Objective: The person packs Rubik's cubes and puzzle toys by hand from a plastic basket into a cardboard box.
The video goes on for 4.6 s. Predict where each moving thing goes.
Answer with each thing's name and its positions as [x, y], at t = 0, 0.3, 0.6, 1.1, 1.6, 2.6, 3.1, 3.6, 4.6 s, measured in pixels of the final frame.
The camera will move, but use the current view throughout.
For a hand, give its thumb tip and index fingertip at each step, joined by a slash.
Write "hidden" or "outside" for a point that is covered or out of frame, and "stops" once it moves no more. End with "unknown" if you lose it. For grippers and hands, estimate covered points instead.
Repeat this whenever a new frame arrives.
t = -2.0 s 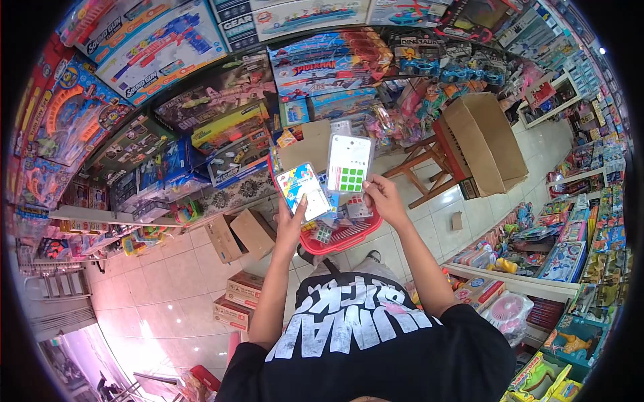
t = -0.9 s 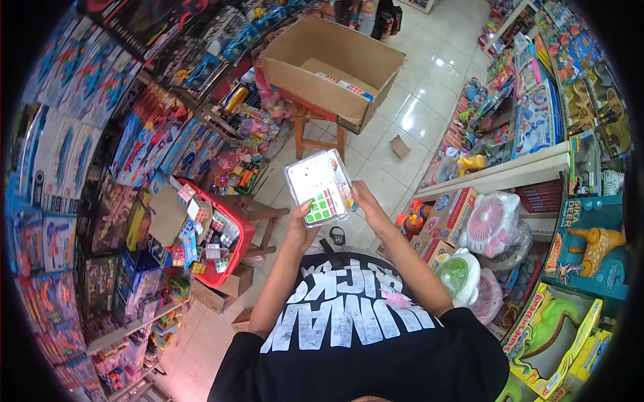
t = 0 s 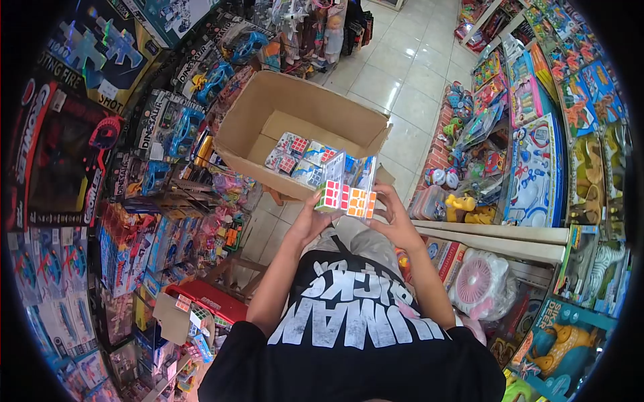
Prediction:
cube in white blister pack: [361, 194] [343, 168] [316, 144] [278, 128] [276, 142] [271, 137] [271, 138] [271, 138] hidden
cube in white blister pack: [331, 188] [315, 173] [287, 158] [261, 149] [268, 168] [256, 155] [260, 158] [260, 158] hidden
left hand: [317, 191]/[336, 184] [292, 168]/[314, 162] [271, 150]/[286, 146] [267, 135]/[258, 149] [268, 154]/[258, 164] [261, 133]/[253, 133] [326, 246]/[325, 254] [343, 261]/[347, 264] [387, 311]/[389, 310]
right hand: [366, 222]/[371, 190] [346, 187]/[345, 153] [319, 143]/[315, 125] [283, 133]/[273, 121] [283, 142]/[272, 130] [276, 122]/[274, 113] [344, 120]/[344, 121] [388, 163]/[389, 164] [359, 233]/[362, 228]

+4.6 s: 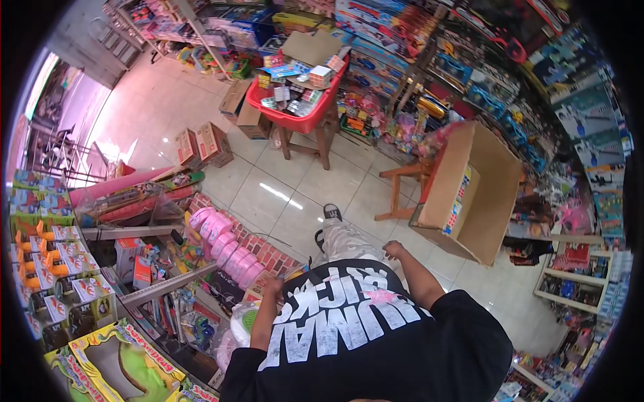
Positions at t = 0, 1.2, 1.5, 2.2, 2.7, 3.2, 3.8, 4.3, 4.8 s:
cube in blue Magic pack: [279, 71] [279, 71] [279, 71] [281, 62] [259, 61] [265, 59] [262, 56] [254, 83] [288, 118]
cube in blue Magic pack: hidden hidden hidden hidden hidden hidden [300, 43] [262, 94] [267, 134]
left hand: [283, 277]/[282, 278] [244, 101]/[245, 100] [254, 76]/[254, 65] [253, 80]/[259, 72] [241, 68]/[258, 62] [258, 53]/[263, 54] [252, 49]/[259, 48] [245, 75]/[253, 73] [265, 113]/[285, 112]
right hand: [381, 248]/[383, 251] [323, 90]/[326, 88] [284, 79]/[285, 87] [287, 62]/[288, 66] [272, 44]/[271, 47] [289, 52]/[301, 34] [309, 41]/[313, 44] [280, 86]/[276, 89] [280, 118]/[283, 126]

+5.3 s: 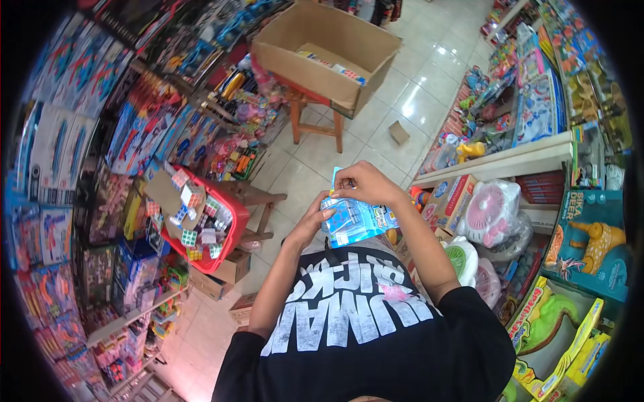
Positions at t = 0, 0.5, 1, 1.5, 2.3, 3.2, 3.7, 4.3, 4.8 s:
cube in blue Magic pack: [338, 182] [390, 143] [360, 52] [324, 31] [312, 57] [309, 46] [294, 57] [298, 63] [300, 65]
cube in blue Magic pack: [355, 218] [389, 177] [379, 78] [379, 38] [330, 44] [317, 46] [311, 46] [313, 46] [308, 50]
left hand: [331, 213]/[337, 195] [369, 160]/[376, 154] [352, 72]/[353, 69] [319, 29]/[306, 32] [311, 51]/[309, 60] [310, 44]/[299, 46] [289, 61]/[286, 62] [292, 66]/[291, 68] [294, 68]/[293, 70]
right hand: [336, 198]/[341, 190] [405, 151]/[407, 135] [390, 80]/[390, 75] [389, 20]/[384, 21] [332, 32]/[333, 35] [319, 33]/[317, 23] [321, 40]/[321, 34] [322, 44]/[322, 35] [321, 47]/[312, 39]

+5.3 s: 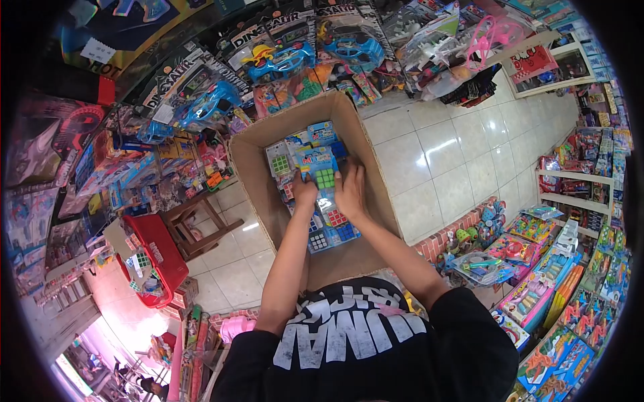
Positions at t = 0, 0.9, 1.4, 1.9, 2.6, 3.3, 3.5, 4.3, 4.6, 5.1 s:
cube in blue Magic pack: [320, 170] [340, 177] [349, 189] stops
cube in white blister pack: hidden hidden hidden hidden hidden [155, 291] [155, 291] [155, 291] [143, 297] [141, 290]
left hand: [307, 176]/[304, 168] [335, 193]/[328, 182] [243, 209]/[239, 201] [239, 280]/[235, 281] [239, 294]/[240, 292] [194, 299]/[195, 296] [181, 295]/[183, 293] [132, 295]/[126, 286] [132, 313]/[122, 299] [129, 306]/[131, 298]
right hand: [337, 175]/[350, 159] [353, 189]/[353, 180] [427, 244]/[429, 237] [329, 311]/[331, 313] [299, 334]/[299, 332] [274, 334]/[278, 331] [254, 332]/[258, 332] [150, 298]/[151, 295] [132, 319]/[134, 318] [143, 296]/[145, 293]

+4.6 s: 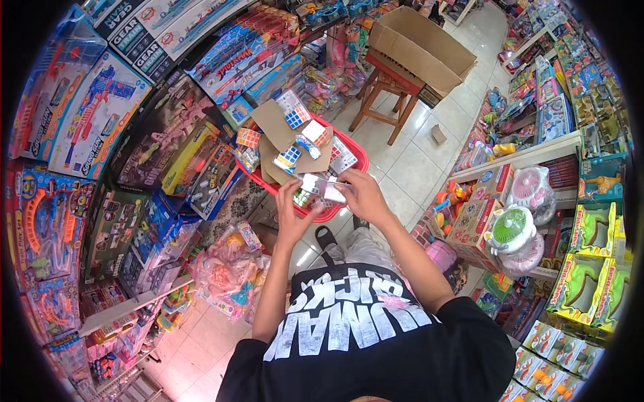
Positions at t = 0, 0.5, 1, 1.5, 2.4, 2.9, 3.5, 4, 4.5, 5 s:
cube in white blister pack: [323, 188] [297, 216] [288, 216] [284, 212] [428, 158] [447, 140] [434, 67] [424, 46] [427, 45] [422, 57]
cube in white blister pack: [312, 180] [318, 187] [312, 185] [306, 184] [461, 170] [484, 145] [463, 65] [454, 40] [447, 37] [437, 45]
left hand: [320, 209]/[300, 185] [299, 221]/[296, 214] [288, 218]/[285, 215] [281, 212]/[282, 208] [448, 157]/[441, 154] [467, 139]/[462, 138] [451, 63]/[446, 63] [430, 35]/[427, 40] [435, 37]/[429, 40] [438, 52]/[418, 57]
right hand: [341, 187]/[342, 183] [324, 185]/[327, 178] [308, 188]/[309, 187] [329, 176]/[331, 175] [456, 141]/[454, 144] [479, 127]/[478, 119] [466, 66]/[463, 69] [456, 45]/[453, 43] [451, 42]/[445, 40] [441, 51]/[437, 47]

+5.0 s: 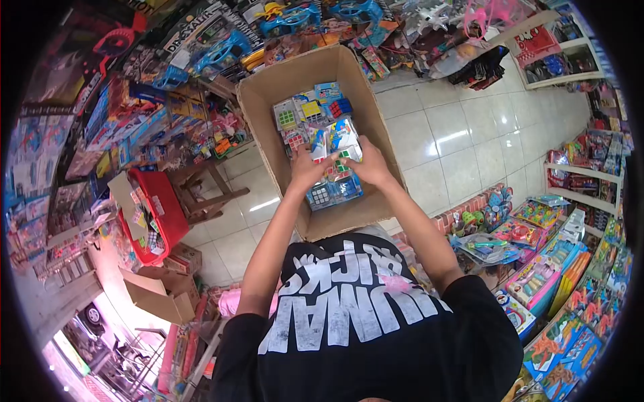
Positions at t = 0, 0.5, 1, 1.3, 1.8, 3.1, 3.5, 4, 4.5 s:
cube in white blister pack: [321, 147] [311, 177] [313, 186] [317, 192] [317, 192] hidden hidden hidden hidden
cube in white blister pack: [344, 146] [341, 177] [342, 182] [344, 184] [344, 184] hidden hidden hidden hidden
left hand: [337, 159]/[308, 147] [332, 189]/[301, 172] [322, 192]/[310, 185] [289, 155]/[277, 147] [301, 250]/[301, 259] [294, 298]/[298, 299] [286, 306]/[291, 305] [247, 304]/[249, 303] [135, 265]/[137, 261]
right hand: [343, 160]/[354, 144] [345, 187]/[350, 180] [354, 184]/[357, 174] [362, 133]/[358, 128] [393, 173]/[393, 173] [313, 234]/[316, 230] [301, 236]/[304, 232] [222, 209]/[225, 207] [134, 220]/[134, 215]

